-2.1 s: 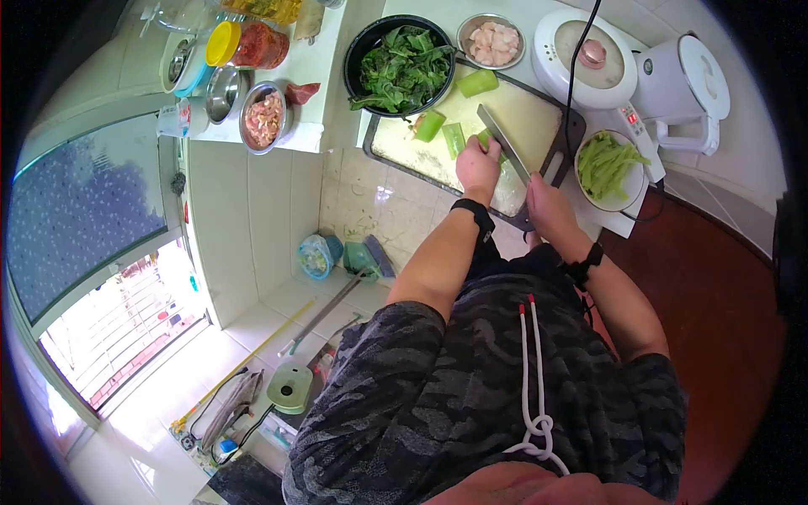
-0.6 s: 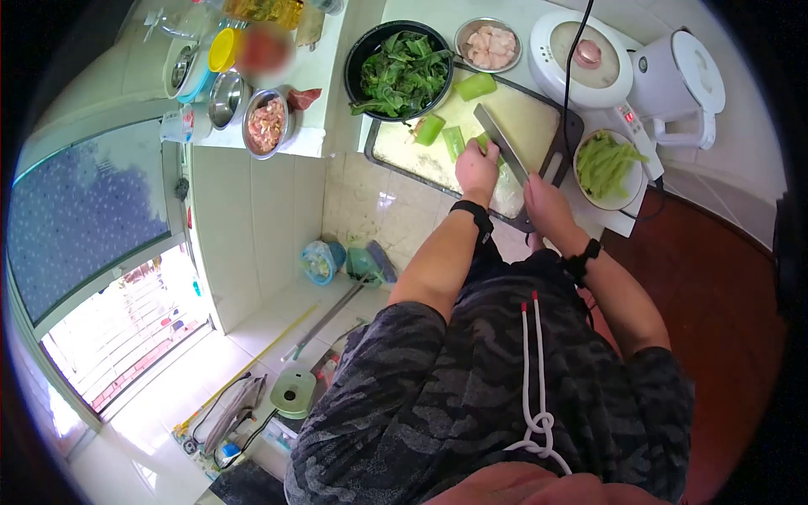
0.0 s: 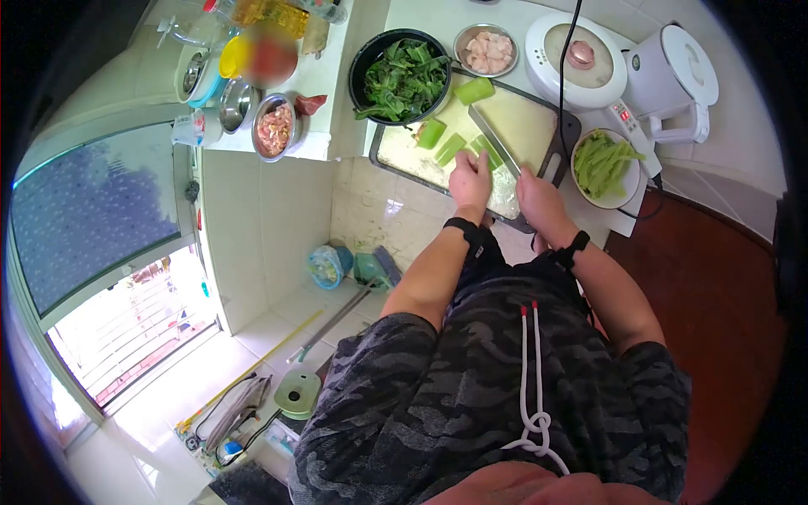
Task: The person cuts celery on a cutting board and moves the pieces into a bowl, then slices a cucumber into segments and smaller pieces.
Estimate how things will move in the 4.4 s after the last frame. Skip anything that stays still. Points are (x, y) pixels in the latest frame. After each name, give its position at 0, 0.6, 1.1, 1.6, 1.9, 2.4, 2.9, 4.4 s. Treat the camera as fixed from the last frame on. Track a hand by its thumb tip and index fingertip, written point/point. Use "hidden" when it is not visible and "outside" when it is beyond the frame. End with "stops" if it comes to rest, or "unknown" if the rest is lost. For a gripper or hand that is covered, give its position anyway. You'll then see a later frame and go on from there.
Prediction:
right hand: (520, 180)/(525, 182) (525, 196)/(530, 196) (520, 193)/(525, 190) (522, 197)/(526, 194) (518, 188)/(524, 186) (522, 195)/(527, 194) (522, 184)/(528, 184) (515, 189)/(521, 188)

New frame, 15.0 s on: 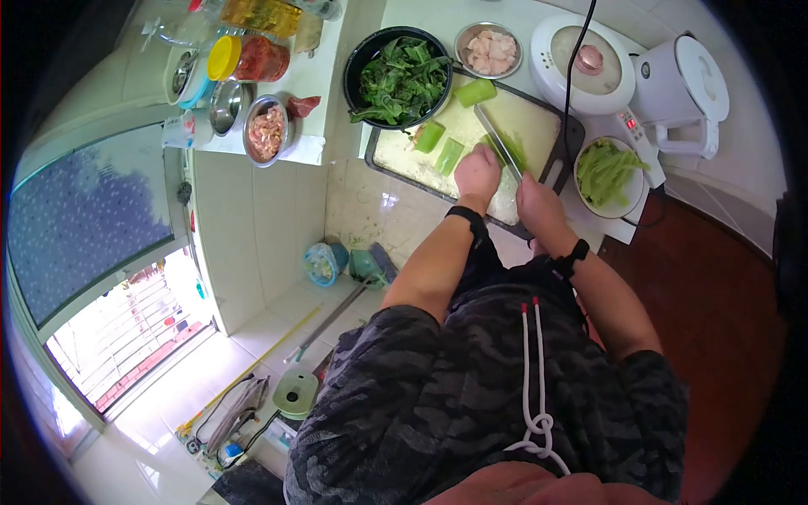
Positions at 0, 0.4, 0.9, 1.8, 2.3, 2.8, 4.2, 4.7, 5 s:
left hand: (488, 147)/(486, 157) (485, 144)/(482, 153) (483, 146)/(481, 153) (484, 148)/(481, 153) (483, 147)/(481, 153) (483, 144)/(480, 154) (479, 138)/(472, 144) (483, 145)/(476, 151) (483, 146)/(477, 153)
right hand: (522, 187)/(526, 186) (523, 190)/(526, 186) (520, 205)/(524, 197) (515, 201)/(520, 195) (509, 186)/(512, 177) (519, 200)/(526, 192) (519, 204)/(524, 199) (524, 202)/(527, 199) (517, 196)/(521, 191)

